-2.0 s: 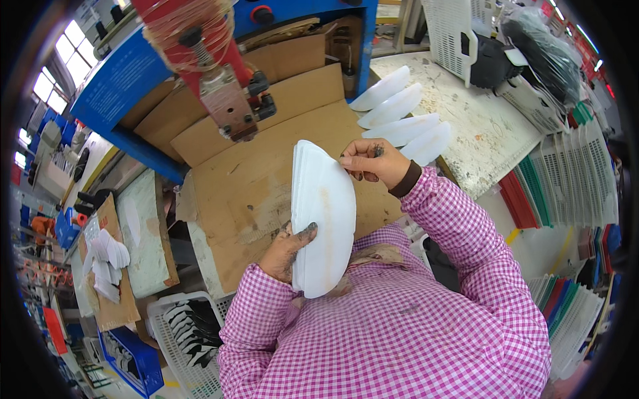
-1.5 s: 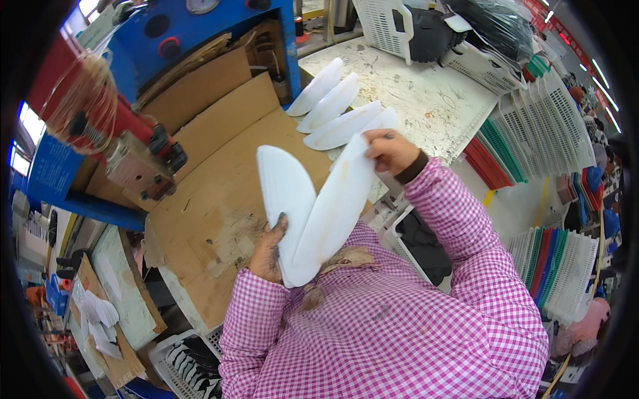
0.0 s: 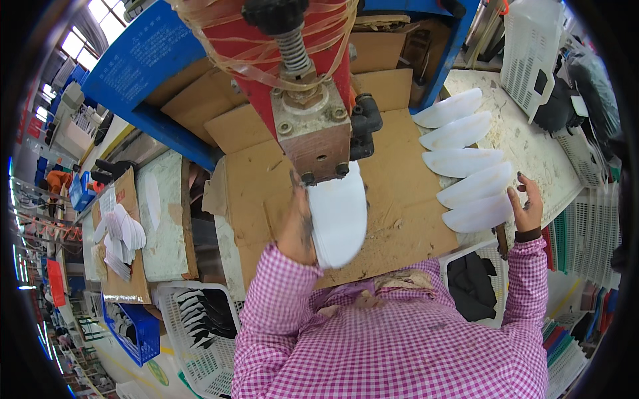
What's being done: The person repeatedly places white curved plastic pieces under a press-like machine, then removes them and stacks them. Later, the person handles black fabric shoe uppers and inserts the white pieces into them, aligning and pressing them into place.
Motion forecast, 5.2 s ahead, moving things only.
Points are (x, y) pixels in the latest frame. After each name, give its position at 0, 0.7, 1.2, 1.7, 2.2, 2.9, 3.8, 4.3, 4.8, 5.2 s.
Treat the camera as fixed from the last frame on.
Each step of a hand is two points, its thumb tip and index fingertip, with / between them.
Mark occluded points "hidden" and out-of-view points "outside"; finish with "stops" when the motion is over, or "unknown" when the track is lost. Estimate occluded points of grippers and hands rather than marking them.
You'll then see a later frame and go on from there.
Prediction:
stack of white curved plastic pieces: (337, 211) (326, 249) (358, 210) (351, 213) (348, 212) (340, 232) (328, 255) (353, 203) (372, 183) (359, 187)
white curved plastic piece: hidden (330, 245) (360, 204) (511, 106) (483, 93) (493, 95) stops
white curved plastic piece: hidden hidden hidden hidden hidden hidden (333, 254) (363, 205) (405, 175) (558, 125)
left hand: (294, 169)/(336, 172) (298, 244)/(326, 241) (345, 206)/(360, 191) (344, 209)/(361, 198) (339, 207)/(355, 203) (305, 227)/(347, 218) (294, 256)/(327, 244) (326, 192)/(350, 177) (375, 182)/(388, 173) (344, 184)/(369, 176)
right hand: (510, 188)/(520, 174) (445, 245)/(450, 218) (395, 258)/(395, 247) (528, 144)/(526, 143) (511, 111)/(511, 111) (536, 149)/(535, 143) (495, 188)/(489, 171) (394, 255)/(397, 244) (439, 231)/(439, 226) (541, 152)/(538, 151)

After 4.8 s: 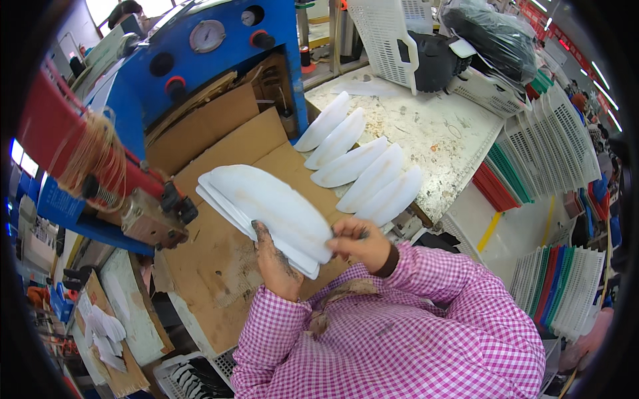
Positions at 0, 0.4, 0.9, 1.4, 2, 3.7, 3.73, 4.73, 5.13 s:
stack of white curved plastic pieces: (255, 224) (248, 232) (237, 246) (244, 277) (206, 254) (230, 251) (231, 251) (242, 278) (223, 251)
white curved plastic piece: (272, 207) (399, 85) (382, 105) stops
white curved plastic piece: hidden hidden hidden hidden hidden (412, 119) (412, 121) (396, 132) (396, 132)
left hand: (251, 224)/(269, 210) (232, 234)/(256, 218) (222, 250)/(243, 233) (217, 290)/(257, 267) (170, 245)/(194, 223) (210, 256)/(222, 239) (210, 256)/(222, 238) (218, 294)/(257, 270) (180, 238)/(201, 218)
right hand: (329, 240)/(331, 236) (432, 114)/(430, 115) (414, 110)/(414, 110) (442, 113)/(443, 110) (431, 108)/(430, 104) (447, 141)/(445, 141) (445, 142)/(444, 142) (461, 135)/(465, 129) (458, 126)/(461, 117)

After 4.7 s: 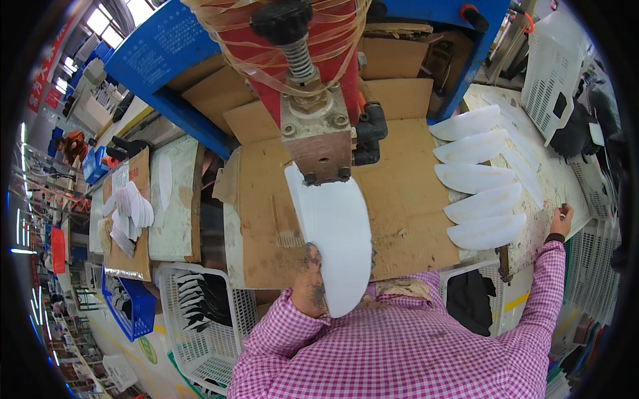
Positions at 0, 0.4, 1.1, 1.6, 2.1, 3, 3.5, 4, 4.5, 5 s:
stack of white curved plastic pieces: (333, 235) (323, 195) (321, 229) (356, 206) (354, 207) (329, 212) (331, 225) (312, 191) (328, 239) (320, 237)
white curved plastic piece: hidden hidden (328, 228) (362, 203) (548, 208) (532, 215) stops
left hand: (303, 242)/(348, 232) (283, 160)/(315, 149) (298, 229)/(330, 219) (344, 203)/(366, 188) (337, 201)/(362, 187) (308, 204)/(332, 191) (295, 222)/(346, 213) (277, 156)/(312, 149) (299, 243)/(328, 240) (287, 237)/(320, 227)
right hand: (558, 207)/(563, 204) (562, 199)/(568, 193) (430, 264)/(439, 235) (391, 258)/(399, 244) (546, 248)/(546, 245) (539, 250)/(542, 247) (556, 244)/(561, 240) (551, 226)/(557, 219) (529, 232)/(536, 221) (485, 250)/(491, 236)

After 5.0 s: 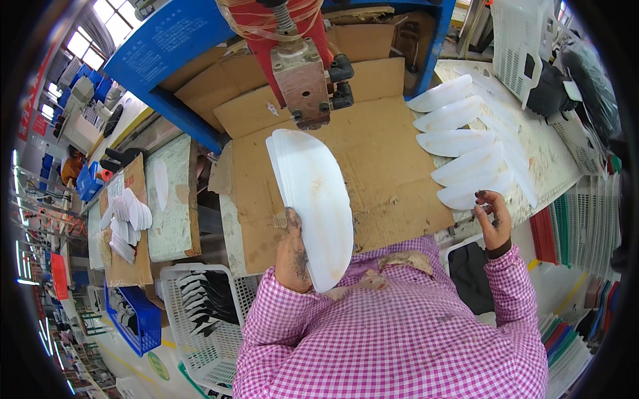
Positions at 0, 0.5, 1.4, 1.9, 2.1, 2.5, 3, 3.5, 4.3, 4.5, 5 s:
stack of white curved plastic pieces: (313, 205) (303, 182) (346, 163) (355, 167) (361, 167) (348, 177) (338, 203) (291, 155) (349, 179) (375, 179) (362, 187)
white curved plastic piece: (321, 207) (310, 183) (367, 153) (537, 158) (555, 175) (539, 180) stops
white curved plastic piece: hidden hidden hidden hidden hidden hidden hidden hidden (367, 167) (406, 155) (557, 171)
left hand: (282, 204)/(313, 199) (274, 179)/(306, 168) (353, 175)/(350, 158) (363, 185)/(351, 166) (367, 183)/(358, 169) (351, 195)/(346, 177) (337, 233)/(337, 208) (282, 141)/(282, 129) (361, 176)/(354, 161) (388, 175)/(387, 163) (355, 180)/(371, 173)
right hand: (477, 207)/(480, 192) (448, 225)/(452, 209) (401, 198)/(391, 205) (546, 201)/(546, 198) (551, 211)/(551, 212) (540, 216)/(539, 221) (563, 220)/(565, 223) (554, 183)/(554, 177) (393, 241)/(395, 219) (437, 215)/(438, 211) (560, 204)/(560, 202)

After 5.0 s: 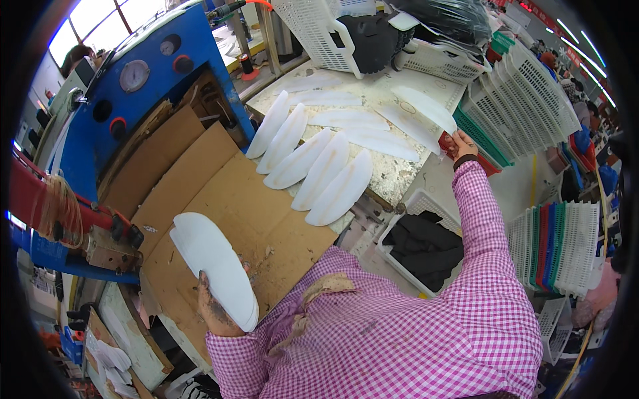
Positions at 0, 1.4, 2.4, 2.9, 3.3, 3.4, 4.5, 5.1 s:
stack of white curved plastic pieces: (217, 269) (168, 264) (209, 256) (246, 230) (210, 257) (204, 263) (162, 264) (207, 305)
white curved plastic piece: hidden hidden (223, 234) (354, 135) (438, 99) (434, 106) (422, 109) (422, 109)
left hand: (204, 270)/(221, 252) (151, 263)/(161, 248) (210, 258)/(203, 246) (250, 240)/(241, 227) (204, 263)/(207, 254) (198, 270)/(201, 261) (146, 256)/(151, 248) (208, 319)/(208, 308)
right hand: (453, 131)/(453, 129) (466, 114)/(472, 111) (271, 272)/(267, 258) (402, 164)/(396, 156) (456, 128)/(458, 125) (453, 130)/(456, 129) (474, 105)/(478, 103) (341, 195)/(334, 180)

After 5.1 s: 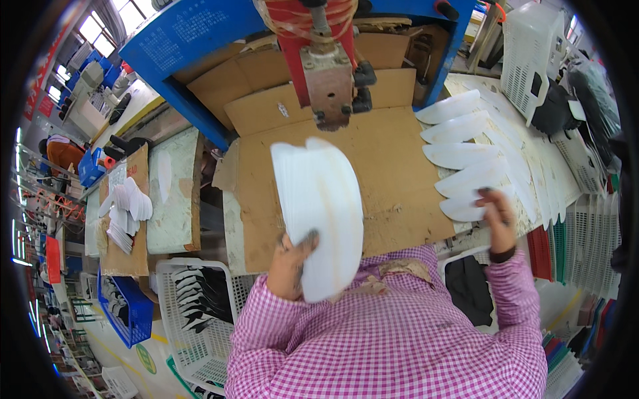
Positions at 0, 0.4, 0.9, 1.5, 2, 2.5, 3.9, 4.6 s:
stack of white curved plastic pieces: (319, 217) (321, 179) (332, 188) (303, 201) (333, 212) (334, 166) (302, 186) (300, 203)
white curved plastic piece: (334, 214) (339, 177) (372, 135) (409, 80) (405, 77) stops
white curved plastic piece: hidden hidden hidden hidden hidden hidden (322, 169) (380, 87)
left hand: (315, 232)/(314, 220) (331, 179)/(331, 169) (335, 183)/(337, 173) (305, 202)/(316, 195) (303, 209)/(352, 210) (300, 121)/(327, 117) (298, 178)/(309, 167) (291, 197)/(307, 194)
right hand: (486, 206)/(487, 191) (374, 232)/(378, 219) (429, 147)/(429, 143) (423, 53)/(421, 46) (427, 62)/(423, 39) (453, 103)/(452, 80) (376, 195)/(375, 190) (395, 55)/(392, 44)

